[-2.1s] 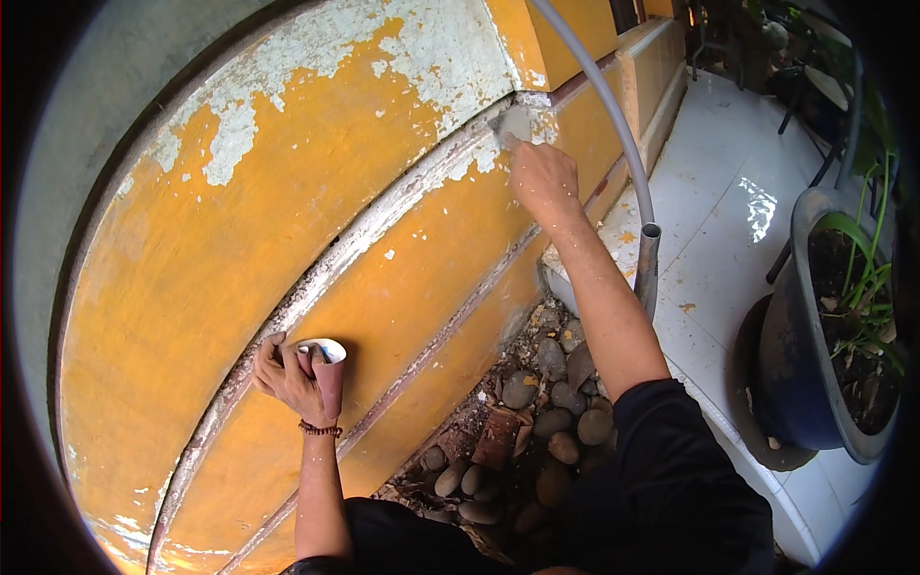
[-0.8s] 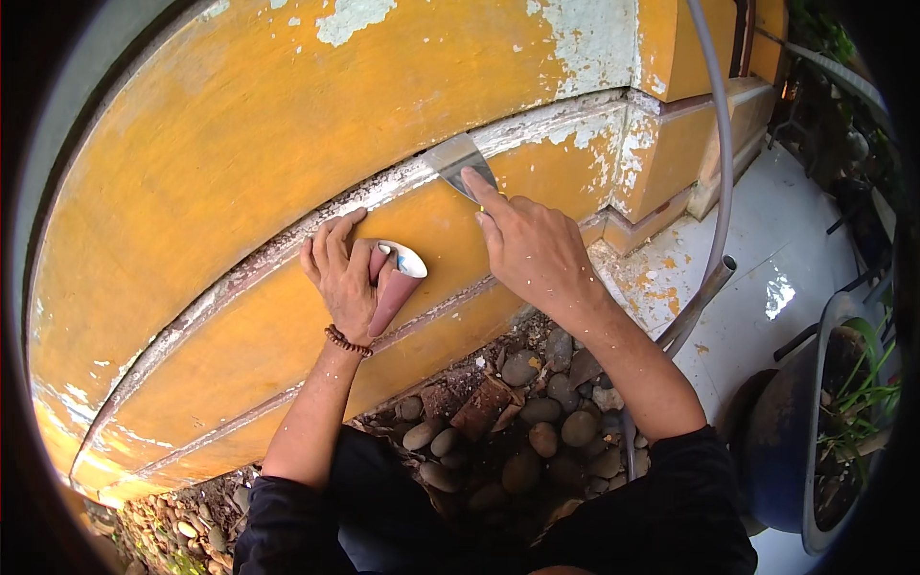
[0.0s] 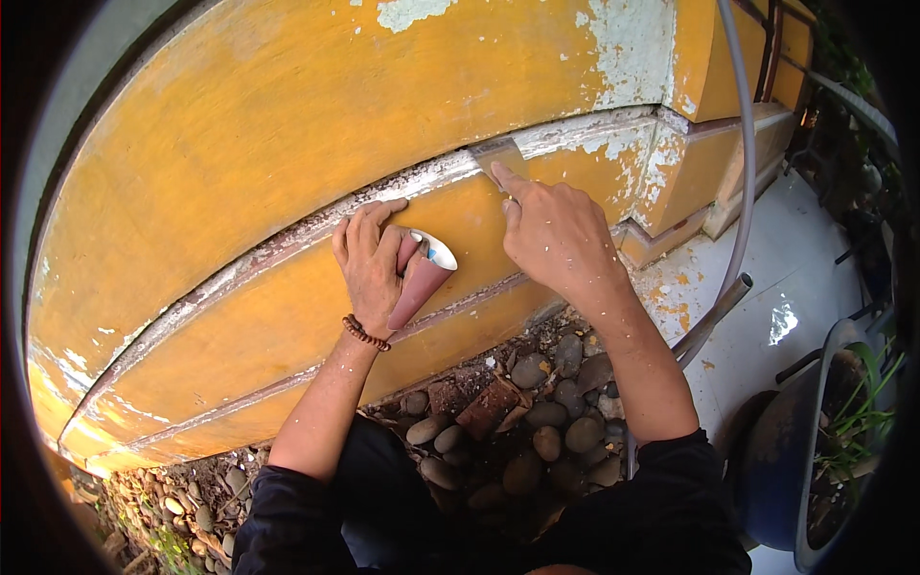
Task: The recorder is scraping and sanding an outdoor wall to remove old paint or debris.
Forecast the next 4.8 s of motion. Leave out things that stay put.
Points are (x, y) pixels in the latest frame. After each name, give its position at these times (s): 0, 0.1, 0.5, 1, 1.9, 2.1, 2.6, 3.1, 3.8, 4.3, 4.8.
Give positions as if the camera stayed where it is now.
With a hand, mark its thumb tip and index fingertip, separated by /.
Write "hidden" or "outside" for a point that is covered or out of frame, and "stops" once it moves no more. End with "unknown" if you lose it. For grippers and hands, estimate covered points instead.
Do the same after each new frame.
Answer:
metal paint scraper with black and yellow handle: (503, 168) (500, 168) (495, 170) (497, 185) (514, 185) (533, 177) (564, 237) (520, 372) (520, 311) (525, 299) (513, 315)
rolled reddish sandpaper: (421, 277) (421, 275) (420, 278) (421, 274) (421, 276) (414, 277) (460, 333) (489, 344) (490, 344) (500, 342) (494, 358)
gray garden hose: (749, 144) (749, 144) (749, 144) (749, 144) (749, 144) (749, 144) (749, 144) (749, 144) hidden hidden (863, 199)
left hand: (418, 241)/(405, 237) (417, 242)/(403, 238) (416, 240)/(406, 233) (418, 241)/(407, 231) (420, 245)/(404, 233) (408, 241)/(398, 231) (478, 285)/(498, 304) (507, 322)/(522, 313) (520, 325)/(536, 324) (526, 331)/(541, 324) (520, 346)/(536, 343)
right hand: (518, 209)/(508, 170) (517, 214)/(506, 176) (510, 216)/(500, 180) (512, 222)/(505, 180) (527, 224)/(518, 181) (553, 218)/(549, 171) (567, 296)/(600, 298) (701, 258)/(746, 224) unknown

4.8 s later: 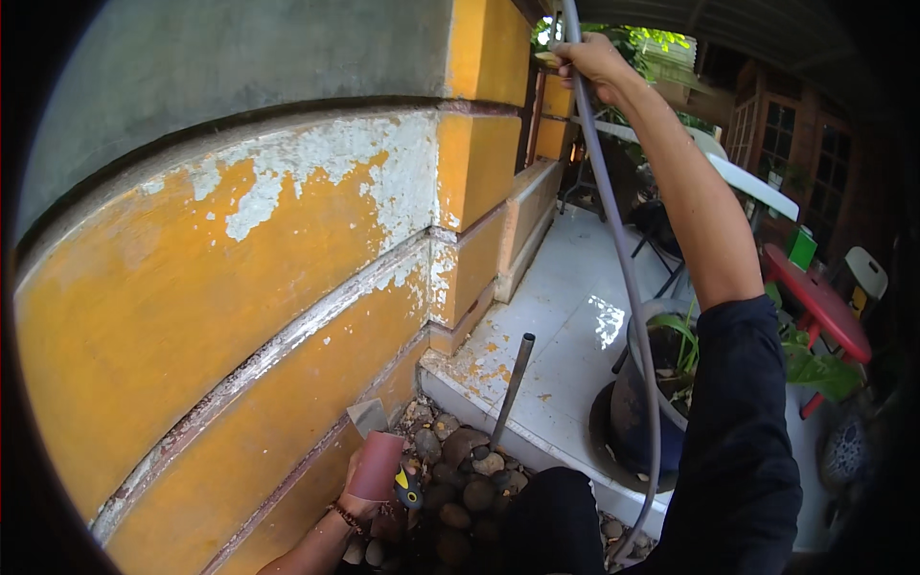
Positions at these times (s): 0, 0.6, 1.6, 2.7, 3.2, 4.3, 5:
metal paint scraper with black and yellow handle: (374, 430) (392, 424) (403, 419) (361, 408) (377, 403) stops
rolled reddish sandpaper: (377, 466) (376, 450) (396, 454) (371, 450) (385, 441) (353, 451) (353, 435)
gray garden hose: (615, 223) (586, 415) (643, 219) (601, 239) (716, 184) (673, 446) (712, 481)
left hand: (391, 449)/(400, 442) (409, 432)/(411, 431) (404, 437)/(415, 438) (381, 432)/(387, 424) (390, 422)/(399, 420) (378, 426)/(385, 426) (383, 408)/(386, 412)
right hand: (554, 44)/(558, 55) (582, 322)/(599, 293) (578, 107)/(576, 112) (610, 327)/(663, 289) (648, 3)/(655, 20) (680, 355)/(678, 361) (689, 383)/(685, 379)

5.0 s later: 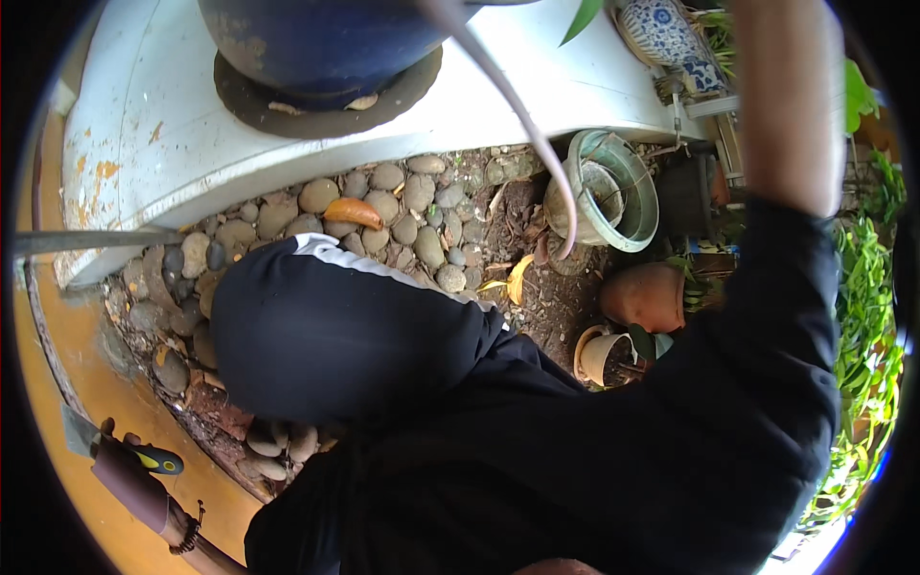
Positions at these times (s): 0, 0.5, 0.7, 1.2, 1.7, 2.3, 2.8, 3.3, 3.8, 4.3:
metal paint scraper with black and yellow handle: (93, 440) (100, 426) (103, 414) (109, 411) (109, 396) (99, 394) (101, 415) (107, 449) (105, 459) (109, 461)
rolled reddish sandpaper: (129, 482) (132, 464) (131, 454) (137, 451) (134, 435) (133, 442) (147, 454) (156, 470) (156, 478) (159, 480)
gray garden hose: (496, 79) (313, 108) (313, 108) (313, 108) (313, 108) (313, 108) (313, 108) hidden hidden hidden
stack of pale green plastic pots: (602, 193) (602, 193) (602, 193) (579, 182) (590, 272) (576, 325) hidden hidden hidden hidden
left hand: (94, 433)/(99, 415) (111, 426)/(114, 410) (115, 414)/(119, 399) (114, 404)/(119, 398) (118, 389)/(118, 377) (116, 399)/(118, 386) (124, 424)/(123, 406) (125, 457)/(124, 436) (132, 463)/(123, 443) (141, 463)/(132, 451)

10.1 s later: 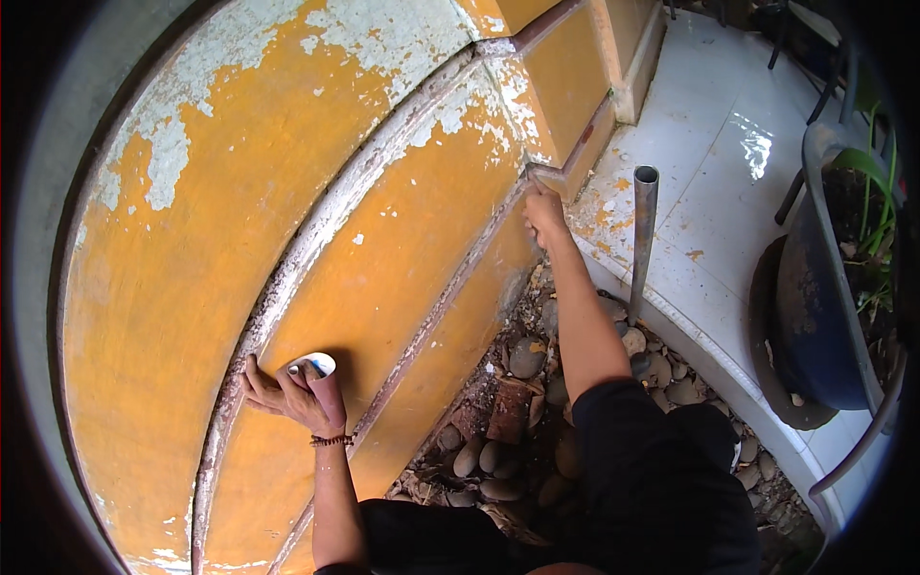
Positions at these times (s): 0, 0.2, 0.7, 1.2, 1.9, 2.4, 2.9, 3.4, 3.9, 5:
metal paint scraper with black and yellow handle: (532, 178) (505, 213) (511, 243) (512, 209) (528, 212) (520, 208) (518, 210) (515, 213) (517, 216) (533, 204)
rolled reddish sandpaper: (322, 385) (315, 396) (306, 399) (311, 400) (315, 394) (315, 390) (314, 388) (312, 391) (310, 391) (321, 384)
left hand: (296, 367)/(290, 369) (289, 374)/(283, 375) (280, 377)/(276, 380) (284, 375)/(280, 378) (291, 372)/(288, 374) (289, 369)/(284, 372) (290, 367)/(285, 372) (286, 369)/(285, 376) (286, 368)/(281, 376) (293, 364)/(289, 369)
right hand: (526, 192)/(525, 179) (510, 219)/(507, 208) (501, 246)/(494, 244) (514, 209)/(499, 214) (520, 211)/(512, 223) (515, 213)/(511, 224) (512, 216)/(509, 228) (510, 218)/(508, 233) (509, 218)/(505, 232) (519, 210)/(522, 217)

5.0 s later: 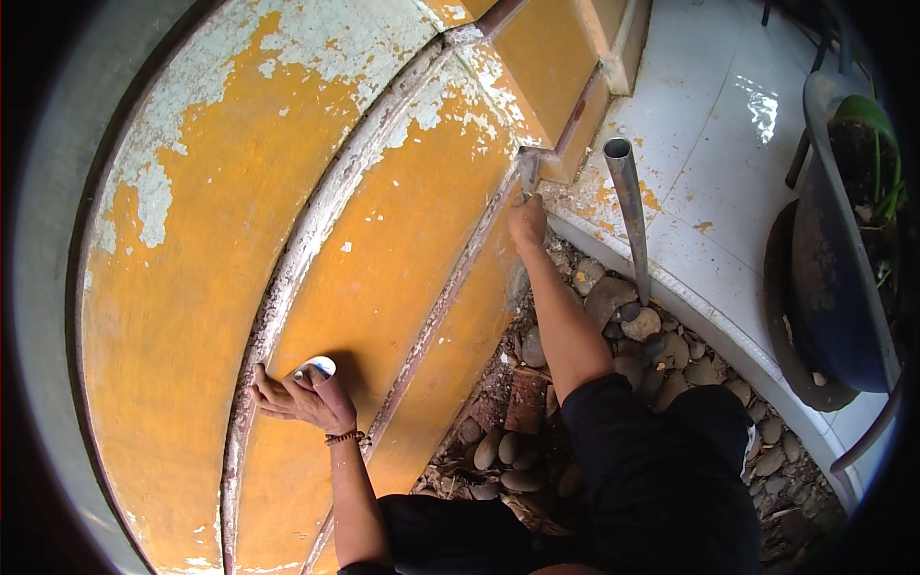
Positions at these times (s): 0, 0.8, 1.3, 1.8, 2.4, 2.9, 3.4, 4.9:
metal paint scraper with black and yellow handle: (528, 185) (512, 179) (499, 240) (498, 241) (490, 238) (492, 249) (476, 281) (455, 321)
rolled reddish sandpaper: (328, 388) (321, 392) (319, 385) (318, 387) (339, 385) (448, 300) (431, 348) (382, 388)
left hand: (299, 372)/(296, 377) (298, 376)/(292, 381) (296, 366)/(292, 373) (298, 368)/(292, 374) (325, 358)/(311, 361) (451, 292)/(437, 278) (433, 338)/(421, 327) (391, 375)/(390, 365)
right hand: (514, 193)/(518, 201) (497, 186)/(494, 193) (486, 248)/(488, 262) (481, 245)/(484, 256) (485, 245)/(489, 258) (481, 260)/(492, 261) (474, 295)/(481, 293) (445, 348)/(454, 346)

